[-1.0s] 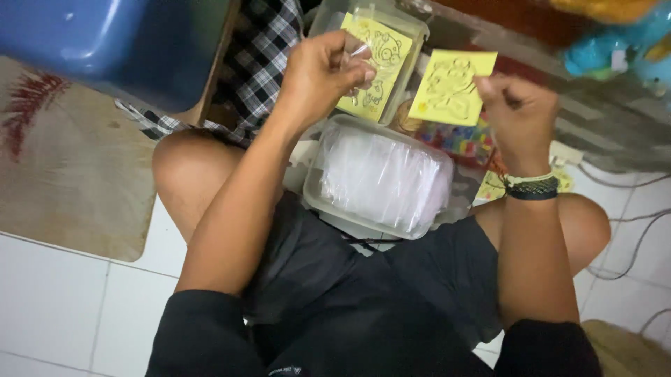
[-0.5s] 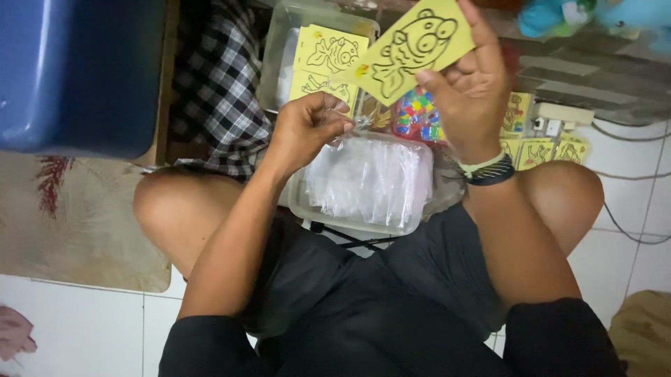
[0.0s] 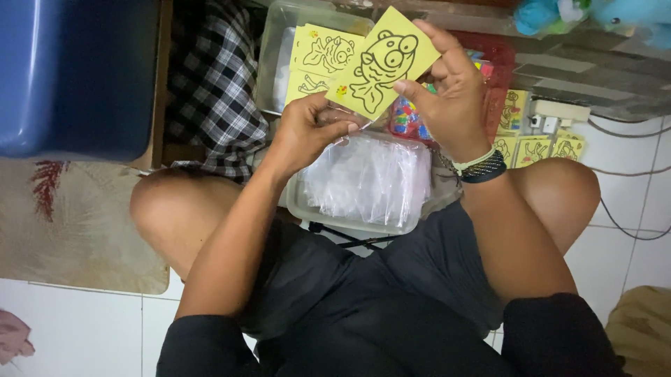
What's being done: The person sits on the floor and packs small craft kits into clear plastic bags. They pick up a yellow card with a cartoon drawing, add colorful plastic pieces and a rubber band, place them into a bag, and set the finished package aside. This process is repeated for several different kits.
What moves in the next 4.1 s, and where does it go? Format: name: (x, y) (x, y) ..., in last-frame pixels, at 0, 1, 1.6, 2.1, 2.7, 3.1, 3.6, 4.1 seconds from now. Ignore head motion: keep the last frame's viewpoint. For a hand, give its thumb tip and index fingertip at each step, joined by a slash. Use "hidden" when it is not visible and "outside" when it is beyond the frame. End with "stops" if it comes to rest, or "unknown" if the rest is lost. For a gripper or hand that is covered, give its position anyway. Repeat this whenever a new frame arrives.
yellow card with fish drawing: (382, 63) (339, 141) (347, 124) (332, 111) (334, 112) (340, 120) (361, 127) (363, 130)
small clear plastic bag: (348, 117) (347, 127) (351, 111) (335, 100) (336, 101) (343, 105) (368, 115) (368, 121)
bunch of colorful plastic pieces: hidden hidden hidden hidden (435, 68) (441, 67) (420, 82) (377, 126)
left hand: (352, 130)/(353, 110) (350, 128)/(351, 113) (338, 127)/(339, 112) (319, 113)/(319, 100) (321, 115)/(323, 102) (327, 121)/(329, 109) (345, 133)/(350, 115) (349, 138)/(356, 123)
right hand: (398, 88)/(418, 25) (362, 134)/(355, 120) (380, 105)/(382, 103) (406, 108)/(415, 79) (446, 59)/(445, 47) (439, 71)/(440, 49) (429, 82)/(424, 64) (392, 114)/(380, 92)

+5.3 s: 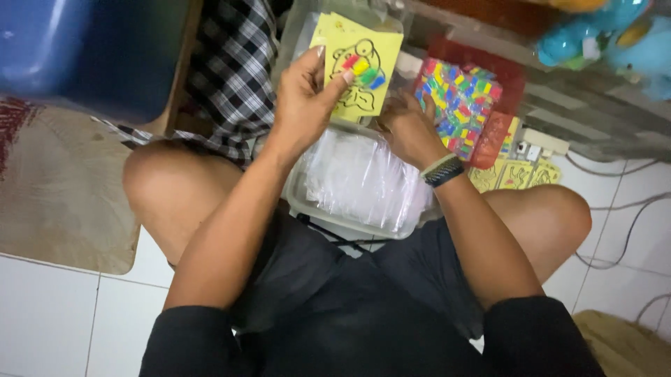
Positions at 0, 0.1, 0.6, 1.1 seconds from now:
right hand: (382, 131)/(379, 123) (381, 134)/(381, 127) (397, 114)/(398, 109) (395, 103)/(394, 99)

